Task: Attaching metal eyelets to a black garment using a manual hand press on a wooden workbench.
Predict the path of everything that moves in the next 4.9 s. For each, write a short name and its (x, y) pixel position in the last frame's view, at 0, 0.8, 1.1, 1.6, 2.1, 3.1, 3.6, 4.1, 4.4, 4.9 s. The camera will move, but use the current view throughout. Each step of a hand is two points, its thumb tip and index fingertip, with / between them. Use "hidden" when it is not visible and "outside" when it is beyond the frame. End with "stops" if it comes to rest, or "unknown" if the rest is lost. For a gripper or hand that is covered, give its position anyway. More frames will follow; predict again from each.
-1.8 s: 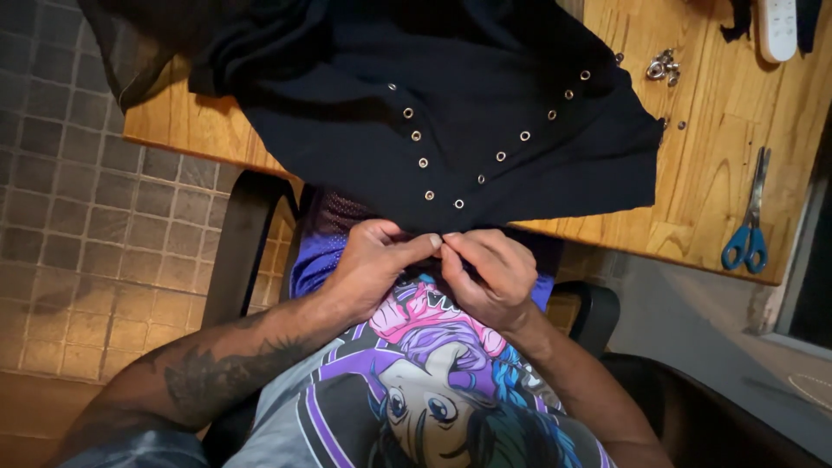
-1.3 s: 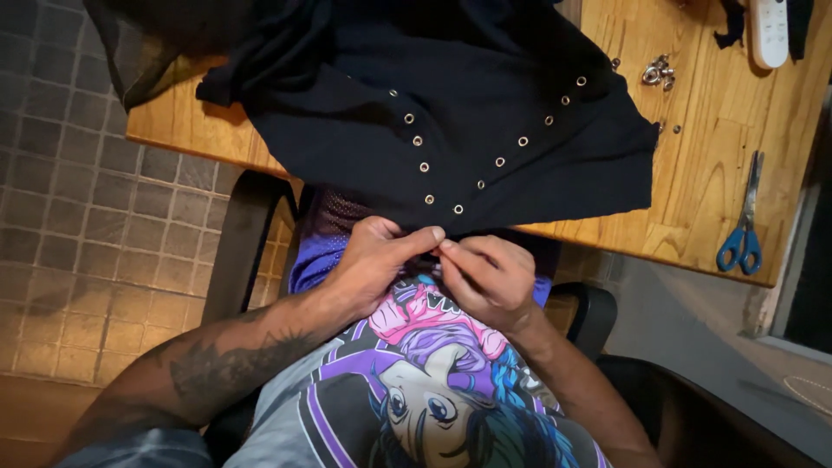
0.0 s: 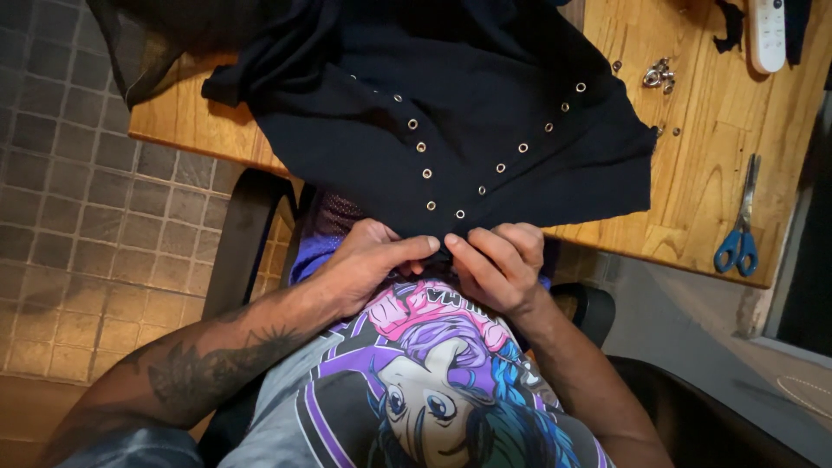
left hand: (436, 250)/(423, 268) (439, 250)/(426, 256) (440, 251)/(426, 261) (443, 254)/(429, 259) (444, 257)/(429, 275) (443, 259)/(433, 261) (442, 261)/(425, 281) (449, 247)/(437, 245) (452, 241)/(444, 240) (445, 258)/(434, 256)
right hand: (457, 253)/(449, 239) (451, 255)/(447, 246) (451, 260)/(444, 248) (458, 254)/(453, 248) (463, 265)/(446, 251) (456, 255)/(443, 253) (452, 257)/(446, 249) (465, 257)/(452, 260) (462, 268)/(463, 264) (494, 238)/(491, 254)

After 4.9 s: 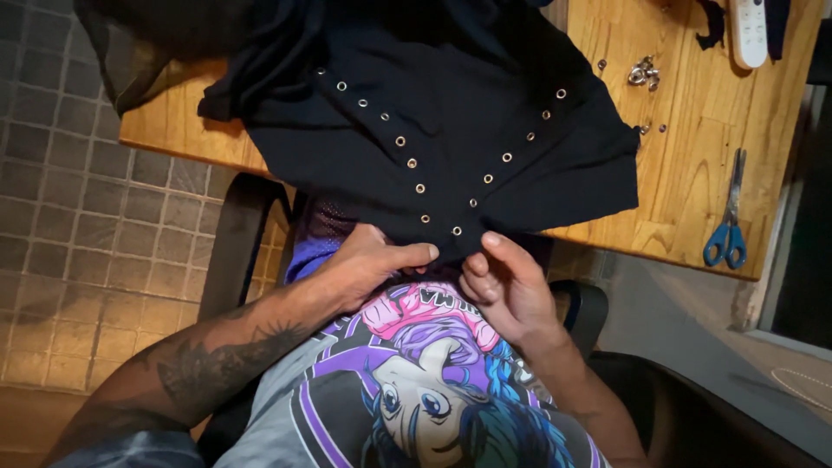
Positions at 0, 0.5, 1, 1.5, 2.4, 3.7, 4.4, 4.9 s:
black garment with eyelets: (408, 114) (408, 113) (408, 113) (411, 108) (409, 110) (411, 108) (415, 102) (417, 100)
small metal eyelet: (646, 127) (646, 127) (646, 127) (646, 127) (646, 127) (646, 127) (646, 127) (624, 148)
left hand: (436, 256)/(426, 254) (449, 243)/(436, 249) (451, 262)/(429, 266) (451, 259)/(435, 256) (429, 251)/(425, 246) (448, 266)/(435, 267) (436, 265)/(425, 275) (438, 261)/(420, 281)
right hand: (483, 235)/(481, 251) (470, 249)/(470, 258) (458, 256)/(464, 265) (460, 248)/(465, 266) (448, 252)/(456, 259) (453, 252)/(461, 262) (569, 214)/(571, 211) (654, 121)/(654, 119)

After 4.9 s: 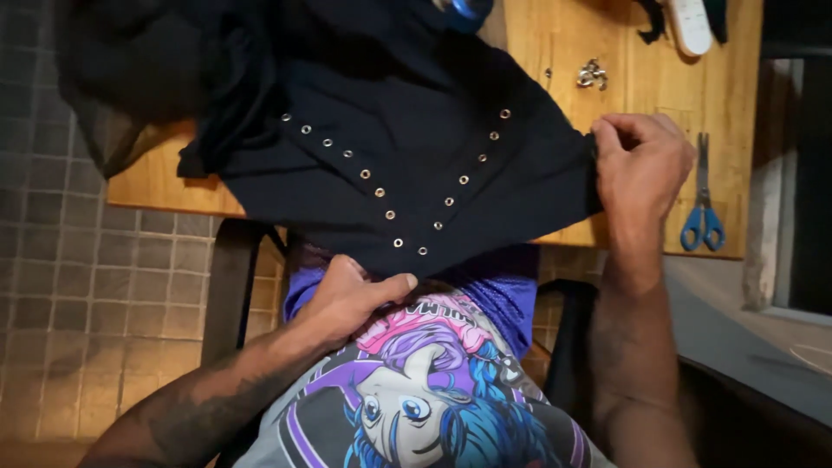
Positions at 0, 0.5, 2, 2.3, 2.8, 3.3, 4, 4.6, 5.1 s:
black garment with eyelets: (372, 135) (378, 142) (371, 143) (373, 146) (370, 147) (354, 109) (342, 79) (349, 83) (352, 89)
small metal eyelet: (572, 153) (544, 182) hidden hidden hidden hidden hidden hidden hidden
left hand: (413, 282)/(397, 303) (414, 285)/(384, 301) (407, 288)/(384, 294) (405, 291)/(403, 280) (407, 293)/(405, 275) (413, 286)/(398, 299) (413, 259)/(368, 287) (410, 239)/(373, 278) (412, 234)/(396, 279)
right hand: (602, 123)/(602, 121) (549, 177)/(551, 184) (446, 219)/(448, 229) (411, 282)/(409, 282) (411, 277)/(409, 278) (418, 293)/(417, 289) (421, 274)/(416, 257) (430, 250)/(420, 242) (434, 248)/(429, 241)

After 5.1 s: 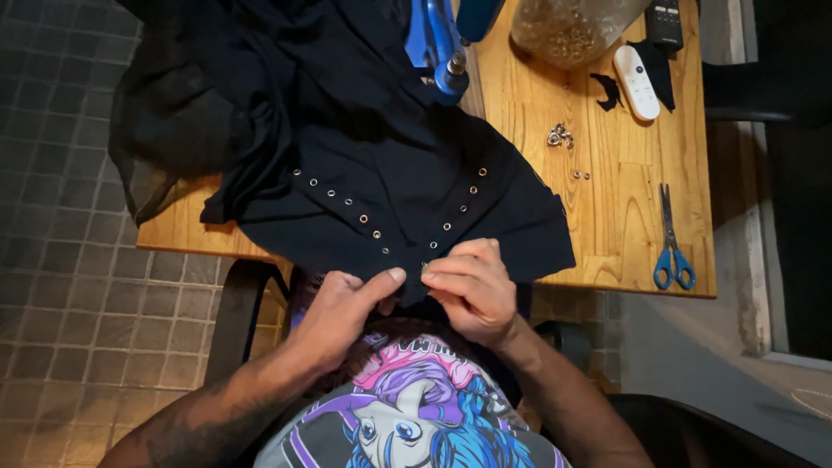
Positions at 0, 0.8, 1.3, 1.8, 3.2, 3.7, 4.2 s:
black garment with eyelets: (358, 149) (320, 97) (319, 68) (317, 56) (313, 47) (305, 33) (295, 44)
left hand: (407, 272)/(393, 314) (458, 143)/(448, 134) (452, 59)/(445, 61) (447, 60)/(440, 62) (470, 75)/(468, 56) (470, 69)/(466, 59) (469, 78)/(465, 64)
right hand: (425, 283)/(422, 276) (475, 149)/(479, 141) (460, 55)/(480, 56) (452, 43)/(480, 41) outside unknown

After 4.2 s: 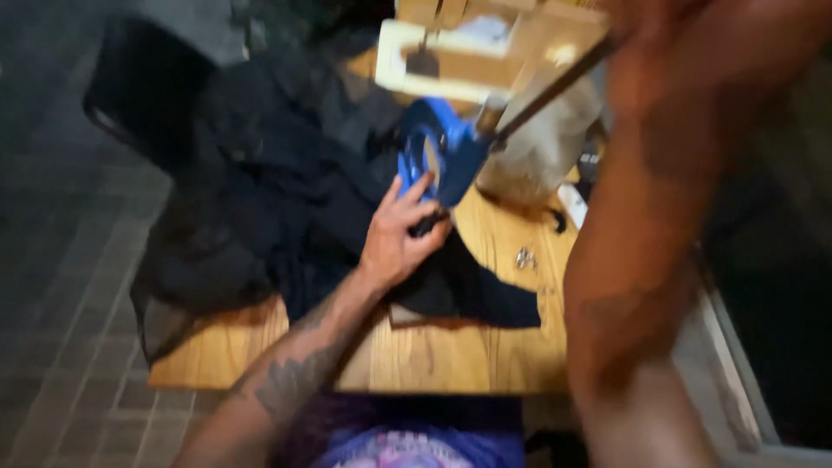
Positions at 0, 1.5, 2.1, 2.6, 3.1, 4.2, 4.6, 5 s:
black garment with eyelets: (312, 208) (319, 214) (308, 217) (310, 203) (321, 213) (374, 290) (371, 290) (367, 285)
hand press lever with blue grip: (559, 83) (607, 168) (472, 19) (477, 33) hidden hidden hidden hidden
left hand: (449, 226)/(445, 215) (447, 227)/(445, 219) (452, 230)/(446, 216) (445, 227)/(431, 207) (441, 300)/(434, 287) (423, 461)/(395, 437) (409, 424)/(399, 418) (381, 443)/(372, 429)
right hand: outside/(690, 6) (802, 131)/(732, 187) (497, 80)/(485, 62) (437, 237)/(447, 206) (457, 289)/(460, 279) (451, 445)/(442, 435) (452, 441)/(446, 431) (528, 318)/(530, 317)

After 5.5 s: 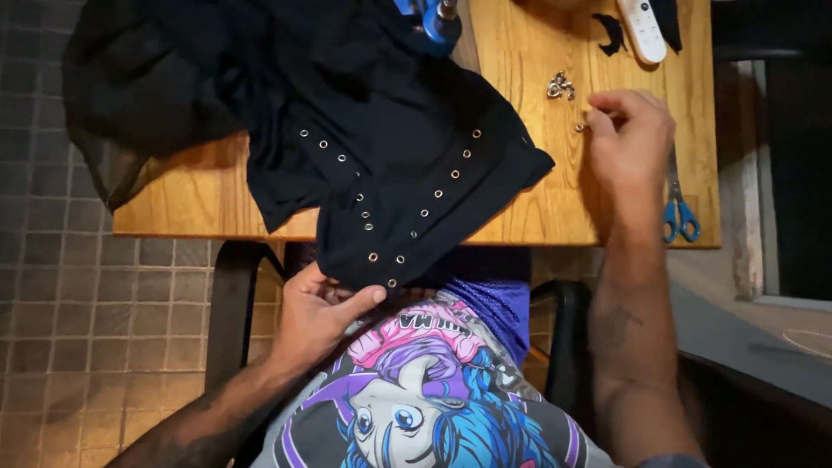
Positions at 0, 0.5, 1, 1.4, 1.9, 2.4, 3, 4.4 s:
black garment with eyelets: (358, 124) (357, 120) (356, 125) (358, 136) (358, 137) (353, 137) (343, 94) (316, 50)
left hand: (382, 295)/(369, 269) (383, 286)/(365, 253) (379, 288)/(366, 275) (380, 296)/(367, 264) (385, 297)/(370, 270) (387, 298)/(377, 273) (386, 294)/(378, 284) (435, 249)/(412, 188)
right hand: (597, 112)/(590, 101) (561, 63)/(570, 69) (573, 60)/(580, 65) (586, 51)/(585, 61) (385, 280)/(385, 280) (382, 283)/(386, 283) (394, 286)/(395, 288) (441, 232)/(446, 220)

